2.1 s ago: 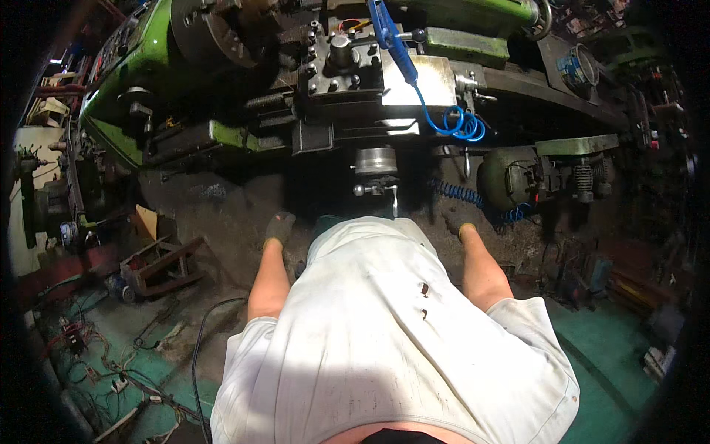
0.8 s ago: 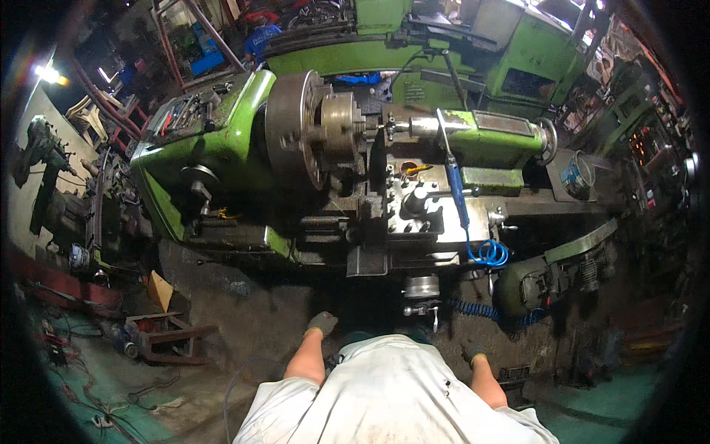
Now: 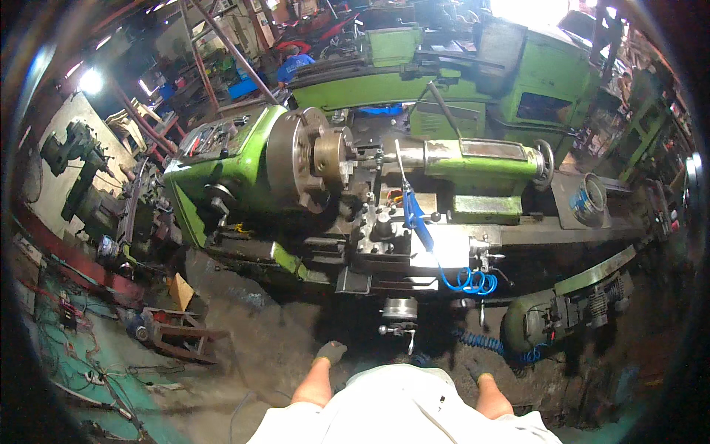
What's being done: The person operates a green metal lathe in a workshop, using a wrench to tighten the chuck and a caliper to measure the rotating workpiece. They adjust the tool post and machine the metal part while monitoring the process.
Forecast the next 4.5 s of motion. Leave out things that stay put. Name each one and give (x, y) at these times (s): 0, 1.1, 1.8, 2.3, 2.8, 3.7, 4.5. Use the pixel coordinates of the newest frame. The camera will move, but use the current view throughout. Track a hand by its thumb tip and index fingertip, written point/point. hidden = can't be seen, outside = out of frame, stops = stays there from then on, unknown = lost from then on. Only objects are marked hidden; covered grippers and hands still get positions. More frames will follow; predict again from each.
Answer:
left hand: (346, 348)/(342, 347) (329, 321)/(328, 321) (341, 336)/(337, 337) (337, 333)/(333, 334) (325, 317)/(323, 318) (302, 284)/(301, 284) (320, 304)/(305, 305)
right hand: (465, 365)/(475, 362) (453, 379)/(454, 381) (458, 368)/(457, 373) (461, 371)/(463, 373) (461, 374)/(468, 374) (461, 382)/(466, 383) (480, 367)/(487, 366)

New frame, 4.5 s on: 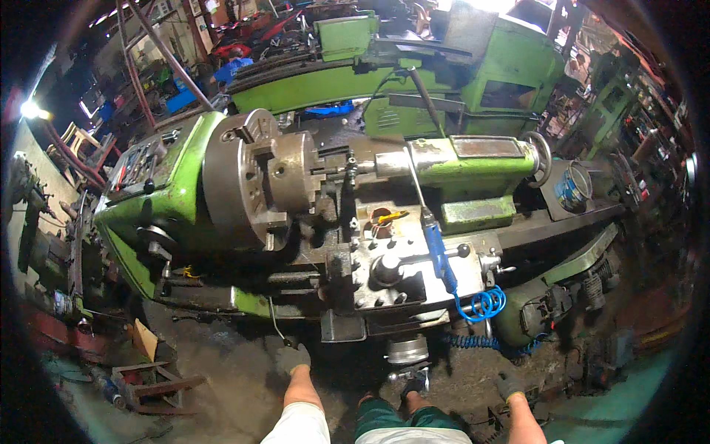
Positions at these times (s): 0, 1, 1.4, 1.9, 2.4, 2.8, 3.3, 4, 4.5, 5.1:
blue air blow gun: (436, 246) (445, 224) (461, 359) (404, 174) (380, 184) (380, 186) (374, 188) stops
left hand: (301, 344)/(283, 348) (321, 340)/(315, 333) (282, 295)/(323, 281) (420, 266)/(399, 252) (424, 266)/(396, 259) stops
right hand: (493, 377)/(498, 373) (438, 245)/(452, 217) (468, 375)/(443, 335) (406, 191)/(402, 172) (382, 201)/(370, 175) (381, 202)/(371, 177) (378, 201)/(368, 177) (377, 204)/(367, 176) stops

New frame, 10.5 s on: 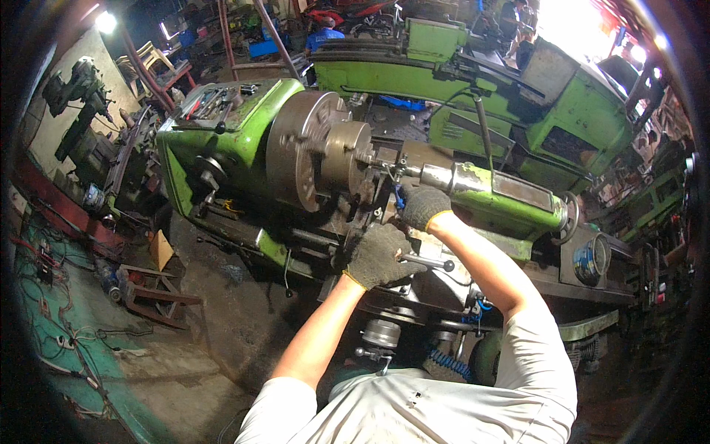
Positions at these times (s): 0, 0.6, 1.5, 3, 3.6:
blue air blow gun: (399, 198) (465, 233) (433, 272) stops
small yellow-handled brush: hidden (405, 213) hidden (397, 165) (395, 172)
thin lathe control lever with black knob: (286, 274) (286, 274) (286, 274) (282, 255) (281, 257)
left hand: (421, 270)/(404, 254) (311, 263)/(311, 258) (383, 214)/(401, 201) (273, 253)/(286, 259) (318, 273)/(312, 263)
right hand: (406, 203)/(411, 189) (448, 242)/(464, 209) (417, 214)/(416, 210) (408, 176)/(409, 165) (411, 191)/(403, 178)

